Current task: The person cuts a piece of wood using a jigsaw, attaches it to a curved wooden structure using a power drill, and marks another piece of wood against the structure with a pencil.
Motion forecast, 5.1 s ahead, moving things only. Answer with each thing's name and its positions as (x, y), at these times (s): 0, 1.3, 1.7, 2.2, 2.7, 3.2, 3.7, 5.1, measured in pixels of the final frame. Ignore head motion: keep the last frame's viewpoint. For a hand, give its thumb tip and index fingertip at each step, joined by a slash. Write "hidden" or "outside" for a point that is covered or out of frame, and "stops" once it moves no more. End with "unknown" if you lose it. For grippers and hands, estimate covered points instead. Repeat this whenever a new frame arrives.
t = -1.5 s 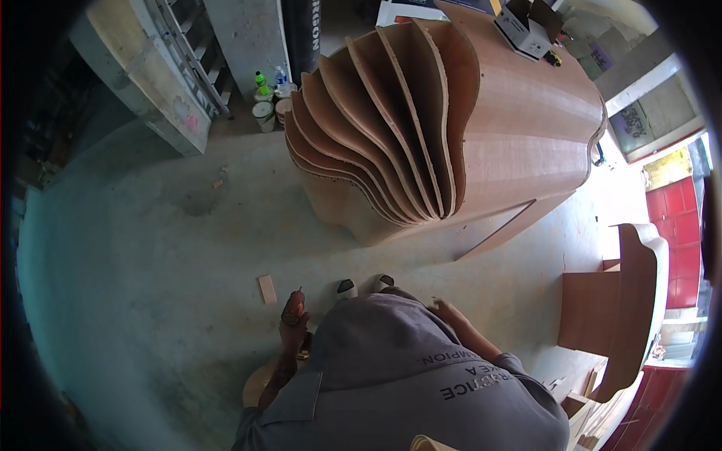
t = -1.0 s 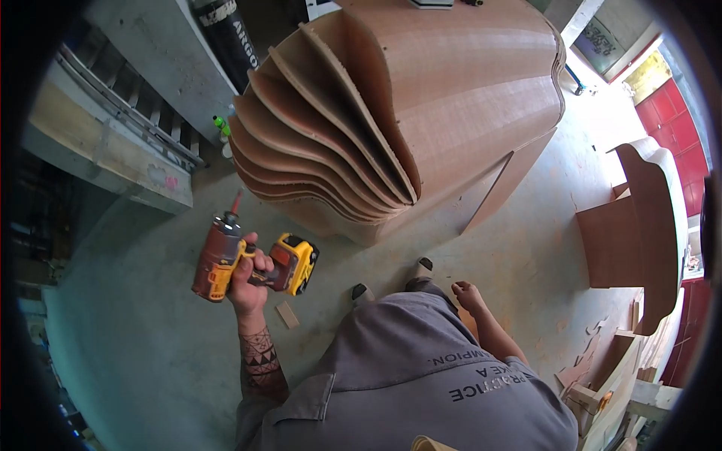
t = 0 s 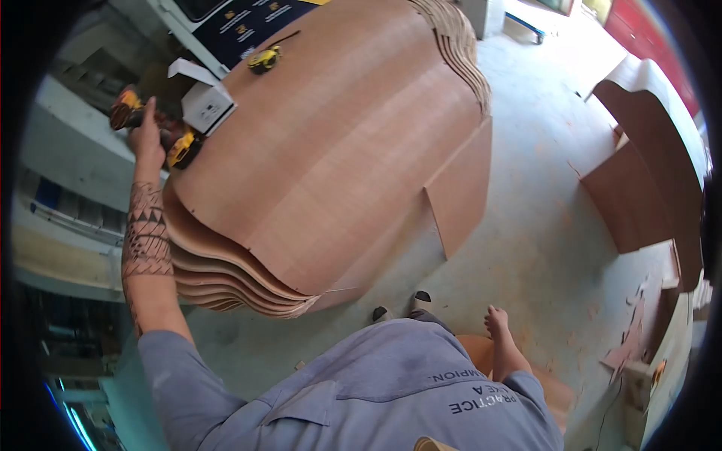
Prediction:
yellow and black cordless drill: (158, 126) (196, 187) stops
left hand: (153, 99)/(156, 110) (373, 297)/(372, 299) (442, 270)/(436, 269) (499, 232)/(493, 234) (551, 207)/(545, 207) (619, 278)/(614, 278) (625, 308)/(621, 303) (646, 398)/(645, 394)
right hand: (489, 307)/(487, 311) (472, 295)/(471, 297) (490, 360)/(481, 367) (563, 326)/(557, 328) (529, 361)/(522, 359) (532, 346)/(525, 345) (592, 406)/(590, 403) (590, 441)/(589, 438)

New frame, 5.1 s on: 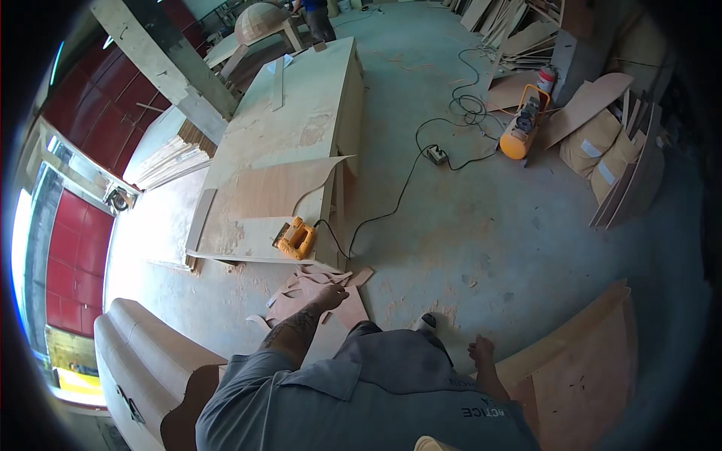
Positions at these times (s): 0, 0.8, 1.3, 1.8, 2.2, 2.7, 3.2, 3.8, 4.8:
curved-cut plywood piece: (276, 189) (309, 178) (335, 166) (361, 175) (407, 192) (558, 261) outside outside outside
left hand: (348, 294)/(344, 293) (324, 175)/(334, 183) (351, 172)/(359, 183) (434, 152)/(439, 158) (495, 204)/(500, 200) (527, 236)/(536, 236) outside outside outside
right hand: (478, 335)/(475, 338) (442, 297)/(446, 307) (444, 270)/(450, 281) (425, 323)/(418, 332) (395, 373)/(385, 374) (378, 367)/(368, 367) outside/(357, 450) outside outside

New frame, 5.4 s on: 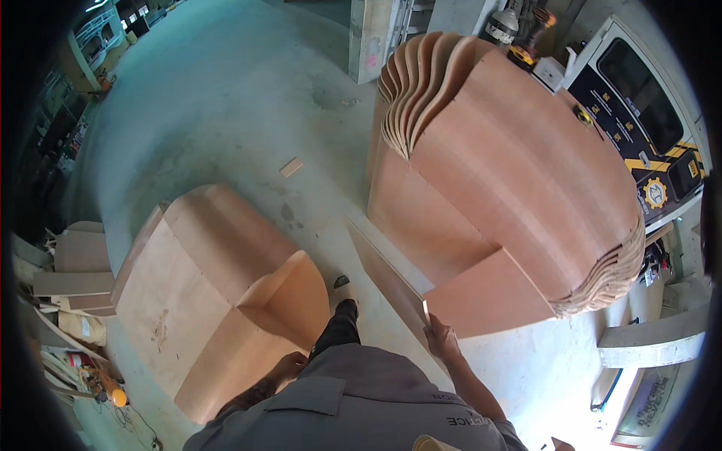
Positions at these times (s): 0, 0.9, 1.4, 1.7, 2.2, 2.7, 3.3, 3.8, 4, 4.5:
curved-cut plywood piece: (391, 282) (348, 126) (343, 103) (335, 88) (323, 68) (318, 78) (297, 82) (364, 10) outside (415, 15)
yellow pencil: hidden hidden hidden (287, 84) (329, 39) (351, 28) (332, 33) outside outside outside
left hand: (307, 367)/(308, 366) (269, 190)/(267, 198) (269, 133)/(265, 139) (291, 90)/(285, 94) (329, 46)/(335, 45) (346, 35)/(346, 39) (325, 30)/(326, 44) outside outside outside
right hand: (426, 328)/(429, 309) (370, 153)/(369, 147) (354, 120)/(354, 116) (335, 102)/(340, 99) (305, 76)/(316, 72) (278, 123)/(284, 129) (251, 165)/(248, 171) (234, 117)/(230, 145) (205, 55)/(191, 81) (340, 38)/(336, 59)

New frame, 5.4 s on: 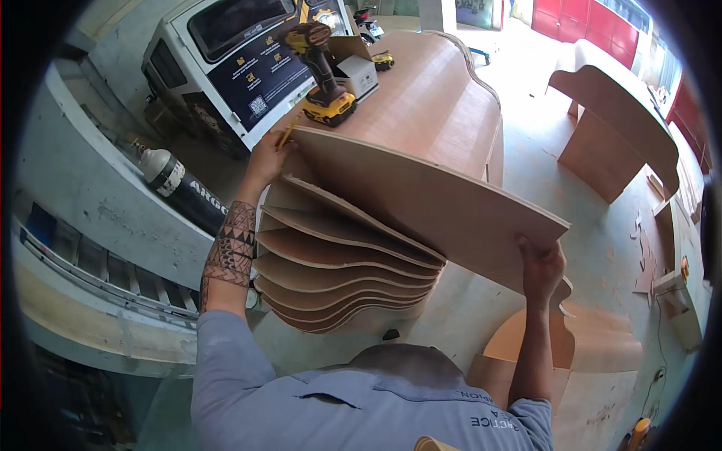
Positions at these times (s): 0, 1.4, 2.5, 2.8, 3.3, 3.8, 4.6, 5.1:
yellow and black cordless drill: (322, 74) (322, 73) (339, 57) stops
curved-cut plywood piece: (434, 209) (429, 199) (446, 205) (468, 216) (489, 222) (505, 225) (508, 249) (487, 240)
yellow pencil: (284, 138) (309, 51) (314, 36) (359, 30) (494, 183) (474, 240) (452, 215) (438, 186)
left hand: (295, 143)/(288, 135) (335, 63)/(324, 55) (334, 52)/(327, 50) (359, 42)/(364, 42) (493, 190)/(487, 191) (472, 241)/(468, 243) (453, 223)/(449, 223) (438, 193)/(434, 193)
right hand: (519, 237)/(533, 229) (521, 235)/(532, 229) (514, 238)/(531, 235) (517, 243)/(532, 241) (525, 251)/(527, 237) (529, 250)/(528, 239) (538, 269)/(541, 261) (525, 258)/(528, 258)

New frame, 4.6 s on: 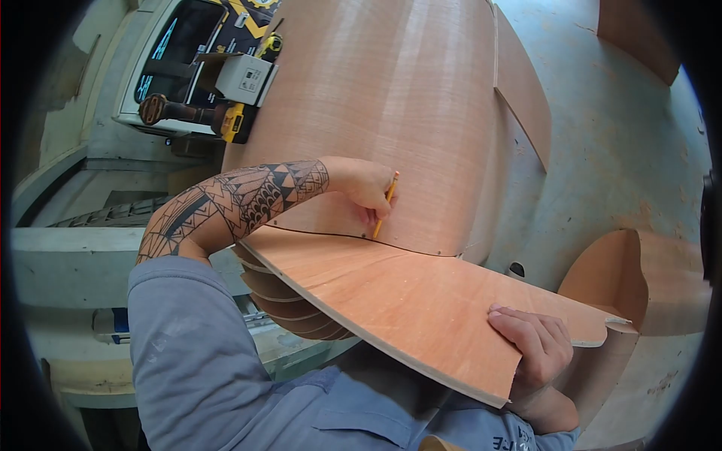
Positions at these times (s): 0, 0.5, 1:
curved-cut plywood piece: (412, 310) (447, 234) (406, 195)
yellow pencil: (385, 205) (358, 165) (300, 155)
left hand: (388, 218)/(383, 218) (359, 176)/(354, 178) (305, 157)/(305, 160)
right hand: (487, 340)/(500, 321) (522, 257)/(533, 250) (494, 217)/(503, 211)

